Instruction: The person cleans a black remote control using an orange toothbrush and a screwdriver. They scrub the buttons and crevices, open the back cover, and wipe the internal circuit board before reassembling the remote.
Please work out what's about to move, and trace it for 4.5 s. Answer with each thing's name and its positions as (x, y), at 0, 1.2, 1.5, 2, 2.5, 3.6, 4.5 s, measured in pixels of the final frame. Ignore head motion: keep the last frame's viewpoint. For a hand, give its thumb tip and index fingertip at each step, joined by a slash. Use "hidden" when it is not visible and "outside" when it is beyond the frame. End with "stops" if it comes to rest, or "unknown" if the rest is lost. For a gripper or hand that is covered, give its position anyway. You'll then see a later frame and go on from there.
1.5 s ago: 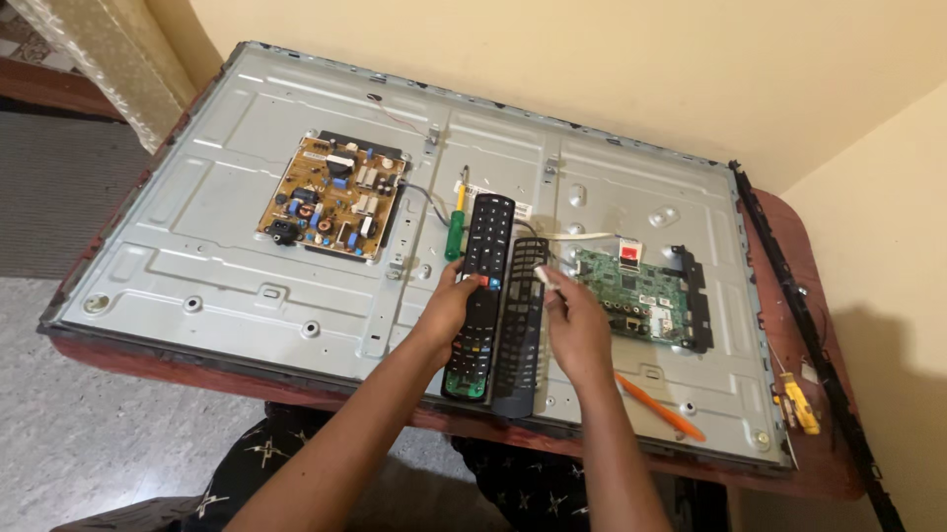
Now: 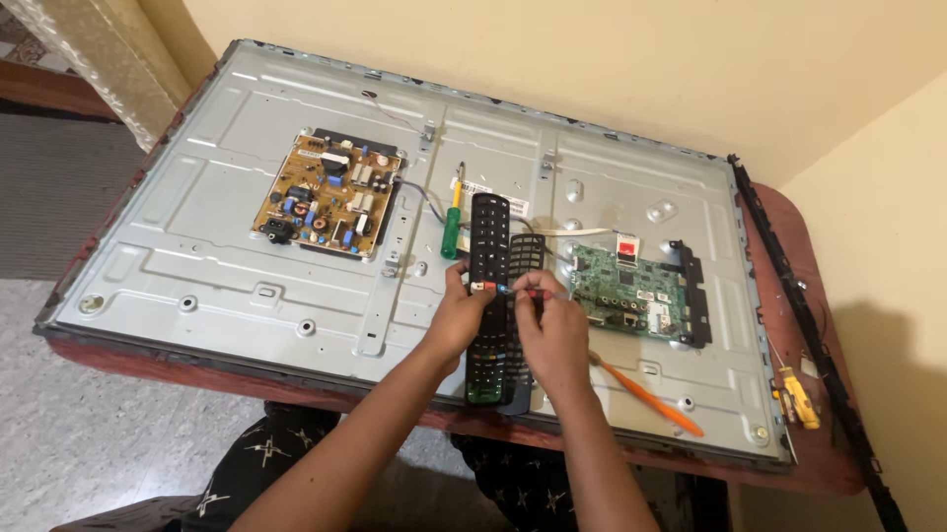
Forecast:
black remote back casing: (488, 300) (487, 299) (483, 295) (481, 287) (480, 283) (475, 279) (483, 284)
black rubber keypad: (488, 290) (487, 289) (483, 283) (482, 276) (481, 270) (475, 267) (483, 272)
long green remote circuit board: (485, 393) (485, 390) (480, 387) (478, 380) stops
thin metal pry tool with red and black grip: (539, 294) (531, 299) (543, 295) (546, 301) (552, 286) stops
left hand: (490, 287)/(475, 265) (489, 284)/(472, 266) (481, 278)/(472, 260) (480, 269)/(472, 253) (479, 266)/(476, 253) (474, 263)/(474, 251) (482, 268)/(477, 252)
right hand: (523, 293)/(520, 290) (516, 302)/(514, 300) (522, 293)/(517, 289) (537, 290)/(520, 282) (547, 279)/(527, 276) (552, 273)/(537, 270) (539, 275)/(529, 270)

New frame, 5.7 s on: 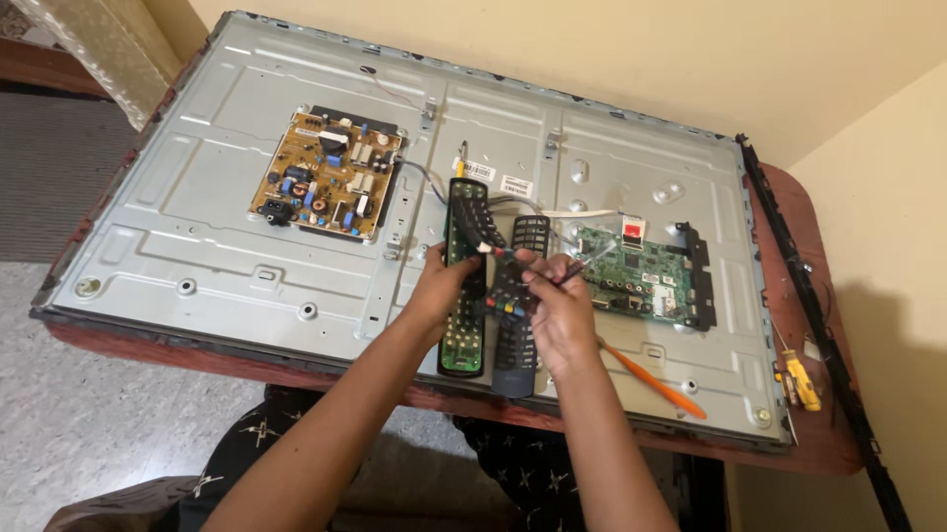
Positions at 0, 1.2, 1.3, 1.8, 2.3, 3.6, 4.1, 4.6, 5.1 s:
black remote back casing: (463, 278) (441, 262) (442, 268) (449, 258) (468, 265) (479, 261) (477, 257) stops
black rubber keypad: (499, 260) (487, 277) (488, 279) (491, 260) stops
long green remote circuit board: (463, 279) (441, 262) (442, 268) (449, 258) (468, 265) (479, 261) (477, 257) stops
thin metal pry tool with red and black grip: (571, 272) (536, 281) (539, 282) (514, 296) (557, 269) (546, 268) (534, 276) (545, 271) (550, 272)
left hand: (474, 260)/(461, 246) (443, 260)/(428, 226) (444, 262)/(435, 230) (449, 260)/(440, 223) (470, 265)/(464, 230) (471, 250)/(480, 225) stops
right hand: (529, 275)/(554, 276) (499, 296)/(519, 290) (499, 299)/(518, 289) (504, 294)/(508, 302) (549, 259)/(547, 261) (521, 267)/(523, 266) (512, 272)/(515, 270) (532, 261)/(526, 264) (535, 260)/(531, 263)

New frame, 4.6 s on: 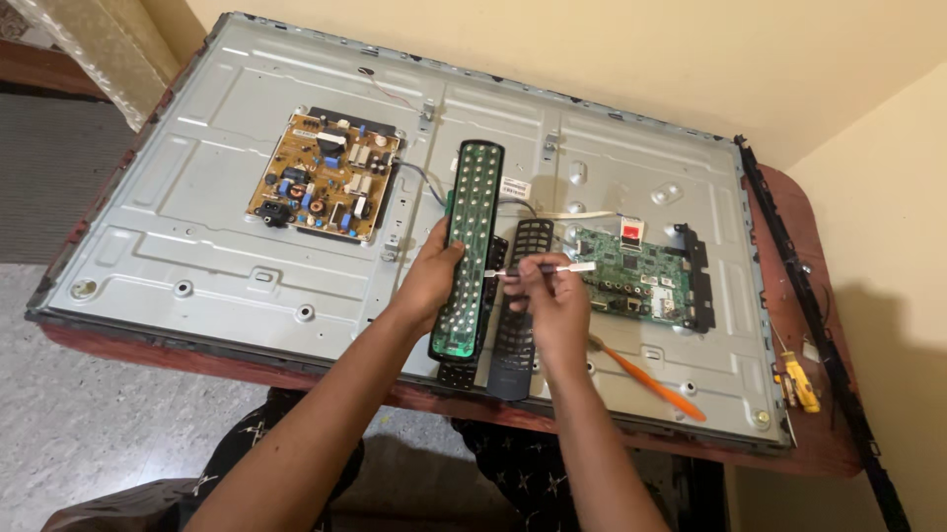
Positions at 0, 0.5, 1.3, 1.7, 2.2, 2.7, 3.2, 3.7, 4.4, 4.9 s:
black remote back casing: (468, 251) (469, 254) (516, 289) (524, 290) (520, 306) (521, 303) (516, 303) (508, 309) (517, 308) (503, 313)
long green remote circuit board: (468, 251) (469, 254) (516, 289) (524, 290) (520, 306) (521, 303) (516, 303) (508, 309) (517, 308) (503, 313)
thin metal pry tool with red and black grip: (540, 270) (545, 272) (635, 259) (648, 264) (664, 255) (648, 254) (639, 257) (617, 259) (648, 255) (604, 263)
left hand: (460, 244)/(470, 219) (462, 246)/(473, 219) (509, 284)/(516, 245) (516, 291)/(526, 253) (512, 302)/(525, 264) (511, 299)/(525, 259) (510, 298)/(522, 258) (509, 302)/(528, 263) (515, 302)/(530, 267) (507, 305)/(519, 264)
right hand: (527, 261)/(522, 264) (530, 260)/(526, 262) (610, 246)/(615, 250) (639, 248)/(640, 251) (649, 244)/(653, 242) (632, 248)/(632, 240) (626, 253)/(628, 241) (604, 251)/(602, 241) (629, 246)/(634, 238) (587, 255)/(582, 249)

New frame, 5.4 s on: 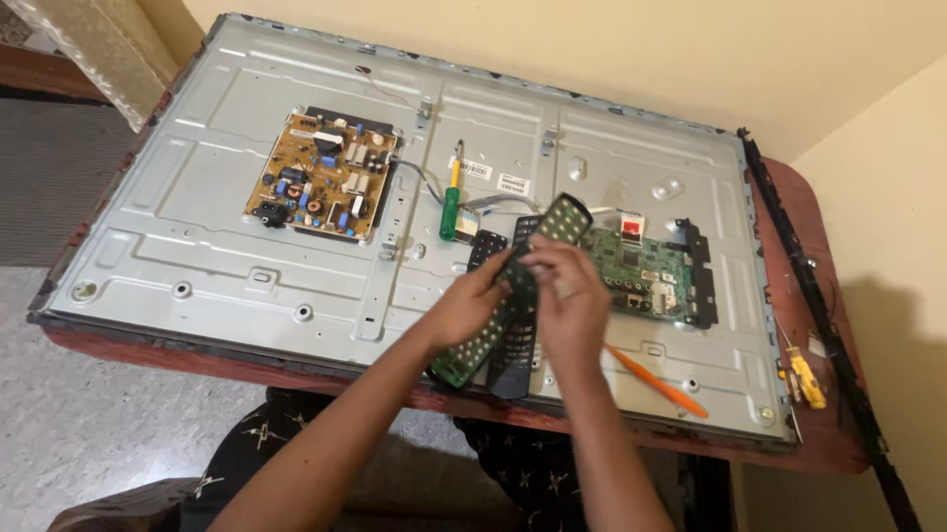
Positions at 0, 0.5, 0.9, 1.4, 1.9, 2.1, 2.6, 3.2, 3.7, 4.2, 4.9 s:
black remote back casing: (511, 293) (524, 303) (518, 305) (521, 309) (520, 300) (515, 269) (431, 220) (407, 214) (390, 219) (398, 223) (413, 220)
long green remote circuit board: (511, 293) (524, 303) (518, 305) (521, 309) (521, 300) (515, 269) (432, 219) (408, 212) (390, 219) (398, 221) (413, 218)
thin metal pry tool with red and black grip: (545, 266) (633, 250) (621, 254) (625, 250) (591, 269) (623, 255) (555, 277) (545, 283) (522, 279) (535, 278) (554, 269)
left hand: (508, 287)/(509, 250) (518, 300)/(534, 260) (513, 302)/(527, 262) (521, 300)/(535, 264) (514, 294)/(524, 258) (504, 269)/(512, 241) (440, 233)/(421, 212) (416, 229)/(385, 208) (393, 230)/(364, 221) (392, 230)/(388, 223) (406, 226)/(407, 213)
right hand: (544, 260)/(535, 257) (613, 243)/(618, 236) (600, 247)/(599, 245) (608, 241)/(604, 238) (572, 252)/(573, 252) (612, 246)/(616, 244) (528, 265)/(541, 269) (523, 273)/(519, 265) (506, 275)/(504, 254) (516, 273)/(510, 255) (544, 264)/(533, 254)

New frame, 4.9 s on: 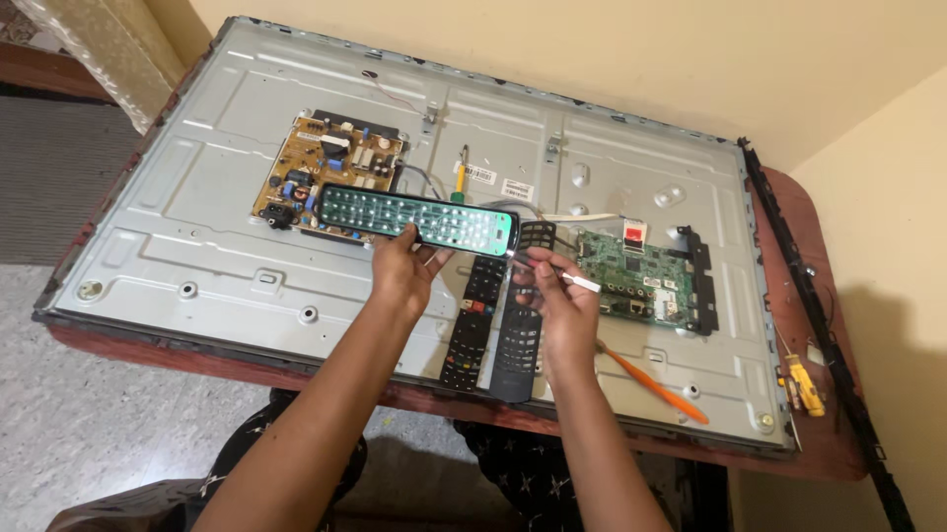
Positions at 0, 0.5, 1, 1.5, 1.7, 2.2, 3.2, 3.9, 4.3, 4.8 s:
black remote back casing: (416, 222) (436, 219) (445, 217) (438, 225) (429, 224) (380, 202) (388, 209) (456, 261) stops
long green remote circuit board: (416, 220) (440, 209) (450, 213) (453, 218) (465, 199) (475, 227) (405, 286) (414, 242) stops
thin metal pry tool with red and black grip: (555, 270) (539, 267) (567, 284) (542, 278) (534, 276) (520, 302) (441, 358) (563, 297) (541, 310) (540, 316)
left hand: (409, 227)/(410, 215) (431, 214)/(428, 201) (448, 221)/(432, 205) (425, 206)/(433, 200) (412, 205)/(435, 202) (364, 186)/(375, 178) (367, 191)/(377, 184) (451, 236)/(454, 231) (444, 227)/(477, 247) (441, 231)/(468, 244)
right hand: (545, 266)/(535, 256) (575, 266)/(556, 259) (526, 278)/(532, 262) (499, 292)/(501, 283) (506, 285)/(503, 278) (481, 297)/(487, 292) (430, 353)/(421, 332) (575, 304)/(567, 288) (554, 316)/(550, 300) (557, 321)/(554, 314)

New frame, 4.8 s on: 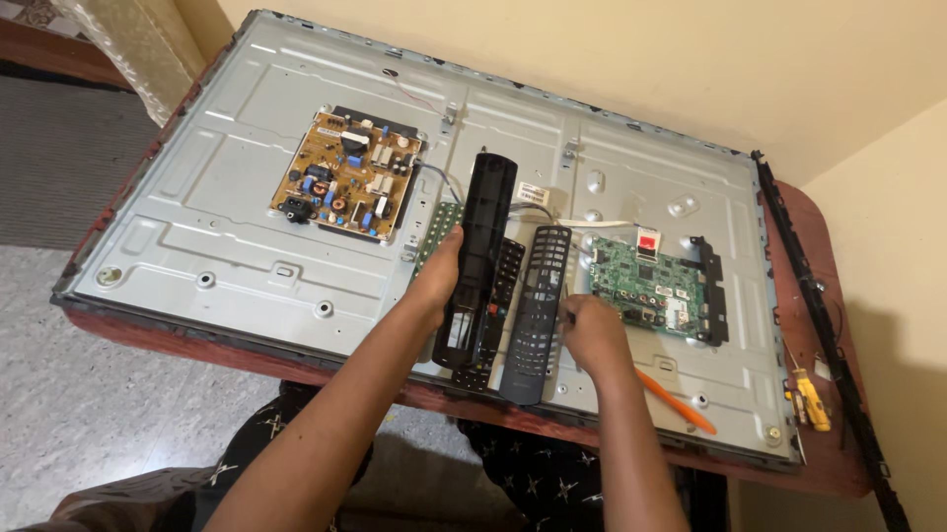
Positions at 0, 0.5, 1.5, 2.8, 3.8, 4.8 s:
black remote back casing: (475, 260) (474, 260) (479, 272) (505, 289) (503, 290) (505, 282)
thin metal pry tool with red and black grip: (567, 316) (561, 344) stops
orange toothbrush: (661, 392) (661, 392) (528, 271) (552, 253) (555, 250) (543, 251)
left hand: (457, 229)/(482, 243) (456, 230)/(488, 252) (466, 239)/(501, 260) (501, 253)/(527, 275) (499, 254)/(524, 278) (498, 251)/(517, 252)
right hand: (568, 323)/(565, 315) (653, 382)/(650, 363) (528, 297)/(521, 260) (550, 271)/(562, 232) (539, 274)/(559, 234) (520, 283)/(547, 237)

